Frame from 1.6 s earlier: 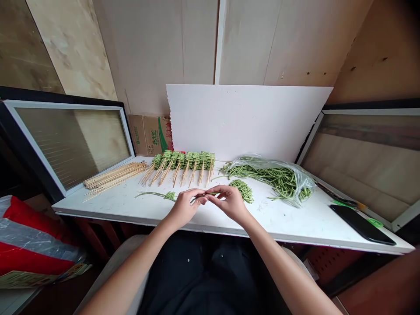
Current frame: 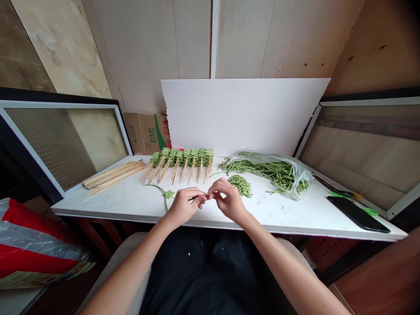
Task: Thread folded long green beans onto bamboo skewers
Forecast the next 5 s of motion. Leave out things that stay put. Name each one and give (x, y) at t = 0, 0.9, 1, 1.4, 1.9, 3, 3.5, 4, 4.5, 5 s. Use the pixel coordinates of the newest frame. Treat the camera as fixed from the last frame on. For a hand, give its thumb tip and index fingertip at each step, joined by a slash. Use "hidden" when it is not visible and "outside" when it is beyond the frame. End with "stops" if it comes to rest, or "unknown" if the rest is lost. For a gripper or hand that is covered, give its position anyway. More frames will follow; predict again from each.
left hand: (206, 195)/(206, 203) (202, 191)/(207, 191) (203, 192)/(207, 192) (207, 197)/(204, 190) (208, 199)/(205, 190) (203, 195)/(205, 199) (200, 194)/(203, 201) (201, 193)/(203, 186) (204, 198)/(203, 191) (204, 197)/(207, 198)
right hand: (212, 191)/(208, 198) (242, 182)/(241, 181) (243, 183)/(242, 183) (239, 180)/(237, 178) (210, 192)/(208, 191) (209, 195)/(205, 196) (212, 188)/(211, 193) (213, 201)/(213, 194) (209, 193)/(208, 193) (209, 196)/(202, 196)

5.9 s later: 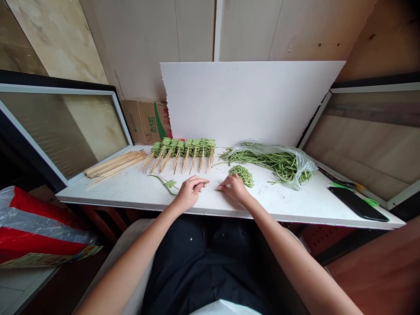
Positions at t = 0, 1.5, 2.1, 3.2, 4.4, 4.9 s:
left hand: (203, 183)/(210, 183) (207, 188)/(208, 193) (204, 184)/(208, 188) (208, 189)/(206, 182) (206, 186)/(206, 193) (209, 187)/(210, 192)
right hand: (217, 185)/(219, 187) (210, 186)/(208, 190) (217, 181)/(217, 183) (208, 188)/(205, 186) (208, 184)/(208, 188) (214, 184)/(208, 187)

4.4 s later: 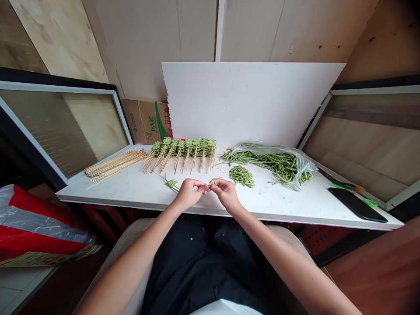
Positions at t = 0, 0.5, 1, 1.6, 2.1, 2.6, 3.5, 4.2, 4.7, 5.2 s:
long green bean: (177, 192) (176, 195) (177, 194) (176, 194) (177, 193) (179, 190) (177, 194) (195, 189) stops
left hand: (207, 186)/(207, 193) (210, 187)/(210, 192) (209, 186)/(210, 192) (206, 181)/(209, 182) (208, 186)/(206, 178) (207, 186)/(208, 187) (206, 187)/(210, 184) (207, 187)/(208, 185) (206, 187)/(209, 191) (209, 187)/(211, 190)
right hand: (209, 183)/(209, 187) (215, 183)/(209, 187) (211, 182)/(211, 186) (220, 184)/(219, 186) (208, 187)/(206, 185) (209, 186)/(206, 185) (218, 183)/(219, 182) (211, 184)/(211, 183) (213, 185)/(206, 187) (214, 180)/(213, 181)

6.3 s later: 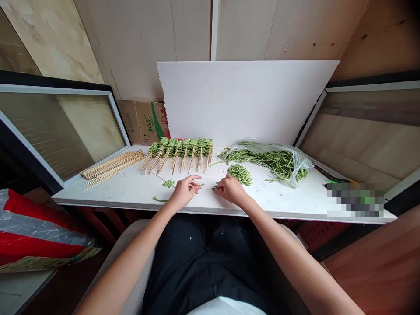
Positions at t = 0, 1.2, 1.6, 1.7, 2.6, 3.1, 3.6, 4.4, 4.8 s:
long green bean: (187, 189) (194, 188) (191, 185) (191, 185) (201, 182) (202, 186) (197, 182) (202, 183) (199, 188)
left hand: (201, 186)/(202, 179) (204, 187)/(206, 190) (203, 183)/(202, 185) (202, 182)/(202, 182) (204, 184)/(205, 183) (205, 184)/(208, 187) (200, 182)/(204, 178) (204, 183)/(205, 183) (207, 186)/(207, 192)
right hand: (216, 191)/(218, 193) (210, 184)/(205, 188) (214, 179)/(213, 180) (215, 181)/(216, 182) (209, 181)/(209, 180) (210, 181)/(211, 186) (215, 183)/(216, 184) (209, 183)/(205, 182) (211, 181)/(209, 186)

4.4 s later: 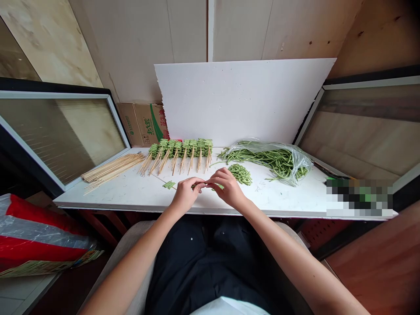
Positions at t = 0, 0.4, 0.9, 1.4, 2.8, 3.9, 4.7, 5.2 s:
left hand: (204, 184)/(205, 183) (207, 186)/(207, 193) (201, 183)/(205, 181) (204, 186)/(206, 181) (205, 187)/(205, 178) (207, 186)/(208, 189) (208, 181)/(208, 184) (209, 184)/(208, 188)
right hand: (209, 184)/(205, 183) (211, 181)/(209, 186) (216, 184)/(216, 185) (209, 182)/(209, 181) (216, 181)/(215, 183) (212, 183)/(207, 187) (210, 181)/(208, 181) (214, 176)/(214, 179)

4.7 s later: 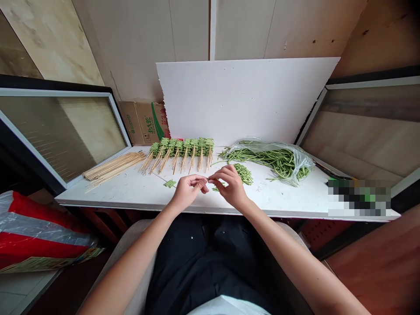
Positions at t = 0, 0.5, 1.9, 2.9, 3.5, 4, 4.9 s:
bamboo skewer partly threaded with bean pieces: hidden hidden (169, 183) (194, 164) (201, 167) (204, 168) (205, 170)
short green bean piece: hidden (216, 176) (215, 172) (223, 162) stops
left hand: (209, 180)/(209, 183) (210, 183)/(209, 187) (157, 180)/(163, 175) (177, 168)/(178, 169) (184, 172)/(184, 174) (187, 175)/(187, 176) (187, 176)/(188, 178)
right hand: (211, 180)/(209, 180) (215, 175)/(215, 178) (215, 175)/(215, 176) (224, 165)/(220, 164) (225, 163)/(220, 166) (226, 163)/(221, 167) (226, 165)/(224, 166)

